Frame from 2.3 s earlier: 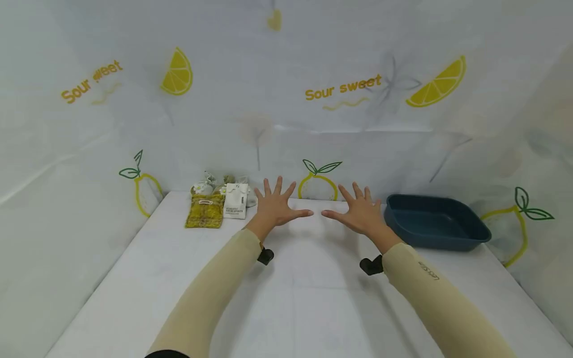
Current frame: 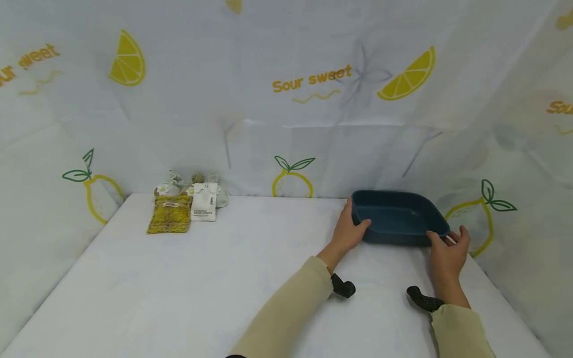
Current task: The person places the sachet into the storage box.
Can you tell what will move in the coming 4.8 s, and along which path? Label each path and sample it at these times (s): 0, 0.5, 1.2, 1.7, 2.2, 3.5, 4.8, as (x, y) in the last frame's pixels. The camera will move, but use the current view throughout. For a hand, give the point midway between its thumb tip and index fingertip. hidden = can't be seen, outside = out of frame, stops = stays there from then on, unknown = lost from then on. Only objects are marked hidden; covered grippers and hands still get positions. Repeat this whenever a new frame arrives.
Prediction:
dark blue storage box: (397, 218) (394, 219) (362, 220) (337, 220) (307, 219) (282, 217) (282, 217)
left hand: (366, 207) (360, 208) (328, 211) (304, 211) (274, 211) (224, 191) (218, 184)
right hand: (457, 227) (446, 226) (409, 224) (383, 222) (352, 219) (321, 216) unknown

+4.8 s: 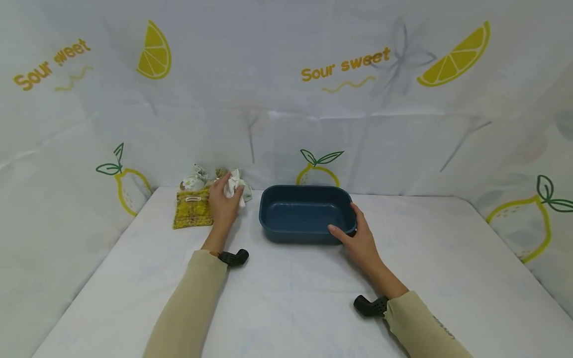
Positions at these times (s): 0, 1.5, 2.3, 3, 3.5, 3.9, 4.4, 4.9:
flat white sachet packet: (235, 188) (284, 195) (291, 209) (294, 213) (295, 217) (286, 216) stops
left hand: (242, 179) (295, 184) (301, 202) (301, 213) (303, 208) (302, 192) (270, 178) (240, 181)

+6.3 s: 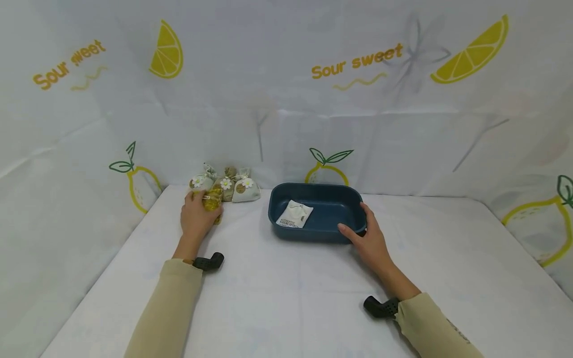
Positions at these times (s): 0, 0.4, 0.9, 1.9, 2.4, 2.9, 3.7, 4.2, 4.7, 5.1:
yellow sachet bag: (211, 201) (211, 201) (214, 204) (232, 187) (273, 189) (308, 199) (321, 205) (325, 212) (325, 213) (318, 214)
left hand: (216, 199) (215, 200) (219, 202) (243, 181) (285, 181) (319, 190) (333, 199) (334, 212) (334, 210) (325, 195)

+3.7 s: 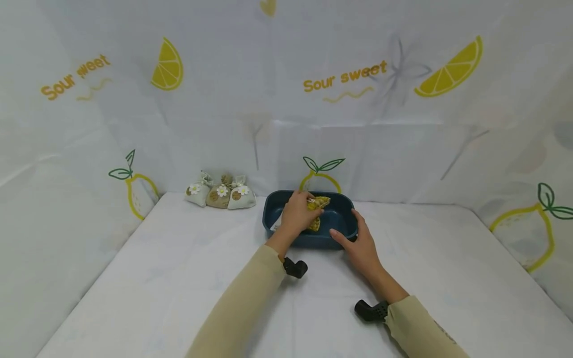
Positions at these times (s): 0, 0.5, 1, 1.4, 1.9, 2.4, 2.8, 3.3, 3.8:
left hand: (326, 205) (326, 218) (327, 216) (317, 201) (269, 179) (258, 184) (259, 194) stops

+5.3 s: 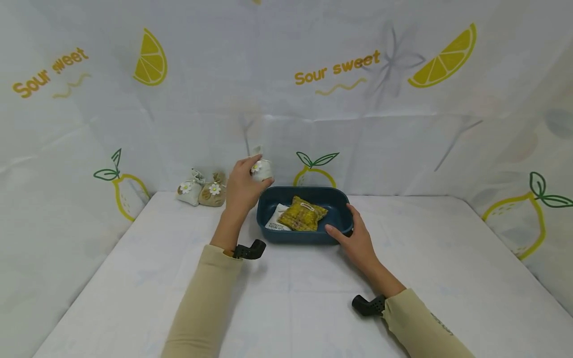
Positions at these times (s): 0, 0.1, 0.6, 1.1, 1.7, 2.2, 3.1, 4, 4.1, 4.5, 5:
pale cloth sachet with daisy: (261, 170) (266, 168) (294, 175) (315, 197) (323, 203) (329, 211) (324, 213) stops
left hand: (273, 167) (279, 166) (308, 175) (328, 197) (335, 204) (338, 210) (289, 182) (237, 177) (235, 181) (230, 190) (227, 194)

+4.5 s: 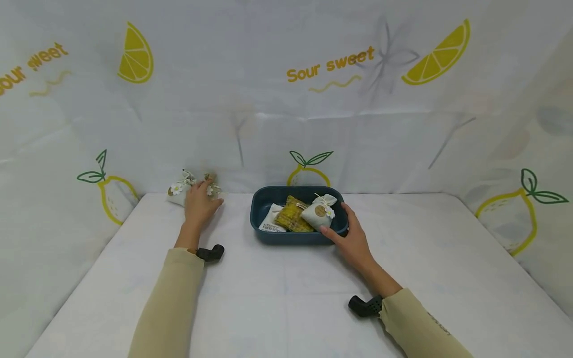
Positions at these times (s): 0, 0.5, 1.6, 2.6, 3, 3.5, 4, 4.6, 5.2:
brown burlap sachet with daisy: (211, 190) (210, 194) (208, 194) (240, 179) (273, 189) (297, 203) (299, 207) (292, 210) (292, 210)
left hand: (222, 190) (220, 195) (218, 194) (255, 176) (288, 188) (310, 202) (313, 206) (274, 186) (208, 180)

